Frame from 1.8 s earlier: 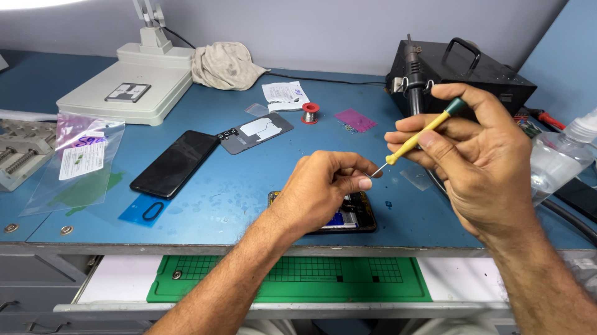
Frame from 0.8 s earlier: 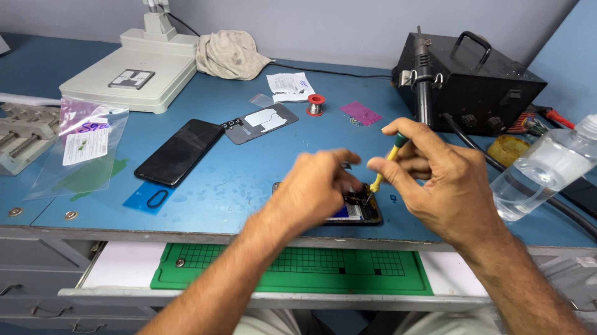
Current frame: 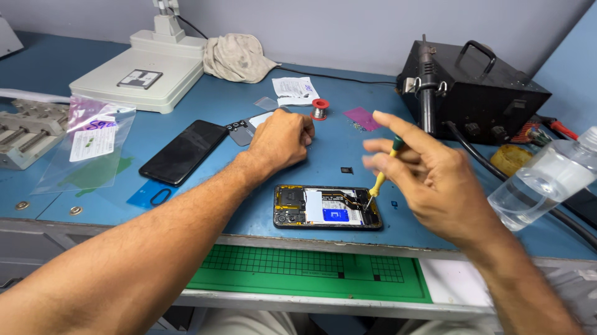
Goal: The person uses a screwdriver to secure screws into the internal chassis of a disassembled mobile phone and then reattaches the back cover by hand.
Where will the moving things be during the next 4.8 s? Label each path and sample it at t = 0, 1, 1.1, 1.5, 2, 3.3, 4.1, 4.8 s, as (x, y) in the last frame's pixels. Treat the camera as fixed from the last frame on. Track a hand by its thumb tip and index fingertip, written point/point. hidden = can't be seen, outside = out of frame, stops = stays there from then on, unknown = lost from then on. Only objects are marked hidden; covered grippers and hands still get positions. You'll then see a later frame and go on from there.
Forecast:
yellow screwdriver with green cap: (385, 170) (411, 157) (413, 154) (412, 159) (403, 158) (402, 186) (392, 186) (423, 155)
left hand: (297, 143)/(307, 138) (348, 190)/(363, 188) (350, 195)/(366, 193) (366, 204)/(375, 204) (357, 205)/(376, 204) (302, 149)/(318, 136) (299, 133)/(302, 132) (363, 195)/(374, 193)
right hand: (378, 160)/(378, 117) (415, 147)/(415, 106) (419, 143)/(420, 105) (417, 147)/(417, 107) (408, 149)/(404, 110) (401, 172)/(396, 133) (389, 177)/(379, 139) (430, 142)/(433, 102)

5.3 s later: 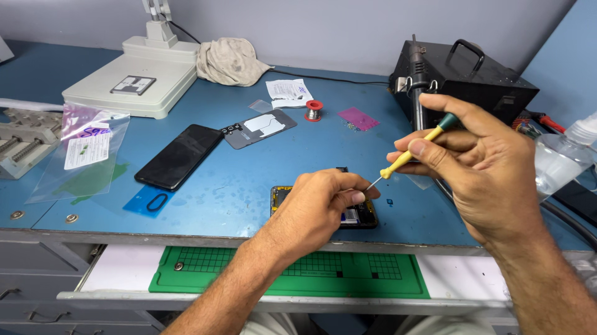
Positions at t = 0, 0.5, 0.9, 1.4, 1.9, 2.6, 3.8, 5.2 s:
yellow screwdriver with green cap: (410, 154) (416, 150) (399, 178) (395, 183) (398, 182) stops
mobile phone under repair: (341, 212) (341, 212) (311, 206) stops
left hand: (363, 193)/(376, 196) (370, 192)/(382, 193) (348, 218)/(368, 162) (352, 216)/(366, 162) (356, 212)/(364, 165) (355, 212)/(365, 165) (351, 213)/(369, 168) (348, 218)/(368, 168)
right hand: (417, 140)/(420, 101) (424, 144)/(420, 99) (404, 173)/(393, 144) (398, 179)/(379, 152) (399, 182)/(389, 150) stops

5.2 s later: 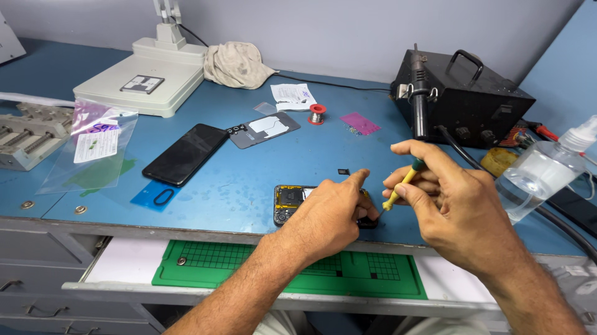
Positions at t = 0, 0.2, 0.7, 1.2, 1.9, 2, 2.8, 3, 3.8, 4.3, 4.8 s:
yellow screwdriver with green cap: (400, 188) (399, 187) (400, 188) (398, 188) (418, 163) (409, 164) (385, 165) stops
mobile phone under repair: (310, 205) (310, 205) (323, 208) (323, 208) (324, 208) (325, 207) (328, 204) (326, 202) (307, 191) (355, 159) (335, 140)
left hand: (348, 219)/(369, 171) (351, 218)/(367, 171) (277, 180)/(264, 130) (281, 240)/(267, 152) (286, 239)/(273, 145) (286, 239)/(275, 146) (286, 238)/(281, 140) (283, 231)/(278, 132) (283, 208)/(266, 127) (379, 215)/(347, 117) (331, 188)/(319, 106)
right hand: (402, 187)/(394, 153) (394, 188)/(396, 150) (401, 176)/(401, 144) (401, 178)/(400, 146) (435, 164)/(435, 154) (424, 167)/(422, 159) (378, 187)/(371, 177) (370, 189)/(365, 180) (335, 180)/(342, 177) (345, 138)/(331, 142) (361, 130)/(345, 129)

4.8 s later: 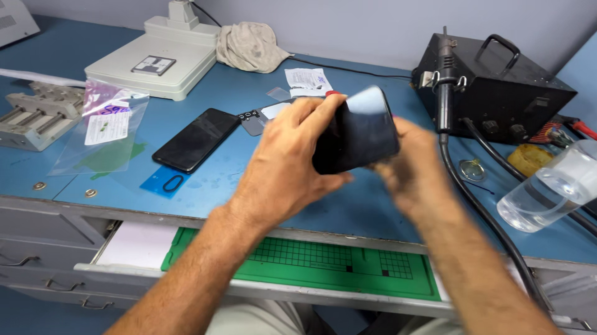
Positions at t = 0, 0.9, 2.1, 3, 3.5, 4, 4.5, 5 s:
mobile phone under repair: (356, 130) (325, 167) (325, 131) (318, 190) (320, 184) (320, 184) (320, 177) (321, 178)
dark gray phone back cover: (265, 116) (265, 116) (265, 116) (276, 114) (310, 110) (328, 157) (317, 168) (319, 171)
left hand: (349, 180)/(341, 93) (299, 165)/(349, 140) (339, 183)/(317, 110) (271, 135)/(253, 101) (290, 114)/(299, 103) (304, 196)/(310, 129) (279, 203)/(275, 132) (287, 184)/(291, 151)
right hand: (382, 120)/(364, 119) (369, 140)/(373, 133) (365, 138)/(348, 111) (329, 225)/(327, 166) (385, 135)/(374, 132) (345, 200)/(333, 162) (332, 208)/(312, 181) (334, 207)/(311, 181)

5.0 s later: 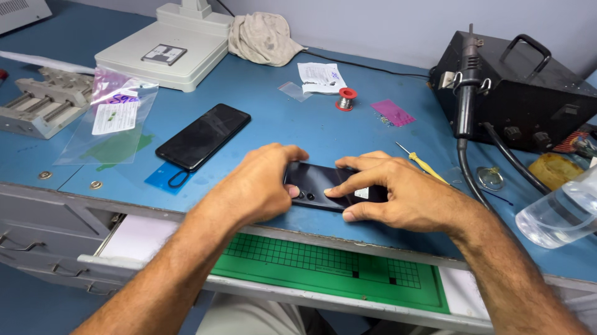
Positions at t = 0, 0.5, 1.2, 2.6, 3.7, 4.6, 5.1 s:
mobile phone under repair: (334, 188) (335, 184) (345, 190) (347, 176) (326, 165) (315, 164) (323, 166)
dark gray phone back cover: (334, 184) (335, 182) (345, 192) (347, 177) (326, 165) hidden hidden
left hand: (299, 193)/(303, 158) (302, 191)/(309, 150) (313, 170)/(320, 161) (309, 150)/(326, 148) (301, 159)/(297, 144) (307, 145)/(312, 148) (319, 145)/(320, 149)
right hand: (346, 221)/(324, 191) (345, 223)/(338, 189) (371, 180)/(366, 178) (372, 173)/(378, 175) (347, 201)/(350, 176) (338, 179)/(343, 140) (348, 181)/(346, 154)

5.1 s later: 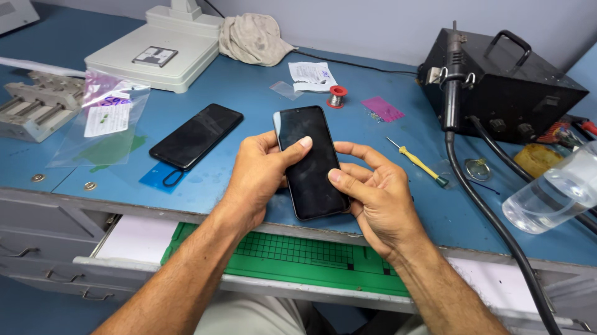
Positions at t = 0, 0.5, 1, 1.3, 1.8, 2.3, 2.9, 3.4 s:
left hand: (307, 141)/(308, 145) (297, 88)/(330, 113) (293, 93)/(331, 99) (306, 106)/(331, 111) (304, 103)/(330, 99) (301, 103)/(330, 99) (281, 88)/(332, 103) (278, 90)/(331, 100)
right hand: (336, 175)/(333, 149) (338, 168)/(336, 140) (337, 169)/(332, 140) (338, 169)/(331, 146) (337, 171)/(332, 145) (338, 169)/(333, 146) (339, 164)/(329, 145) (333, 159)/(328, 142)

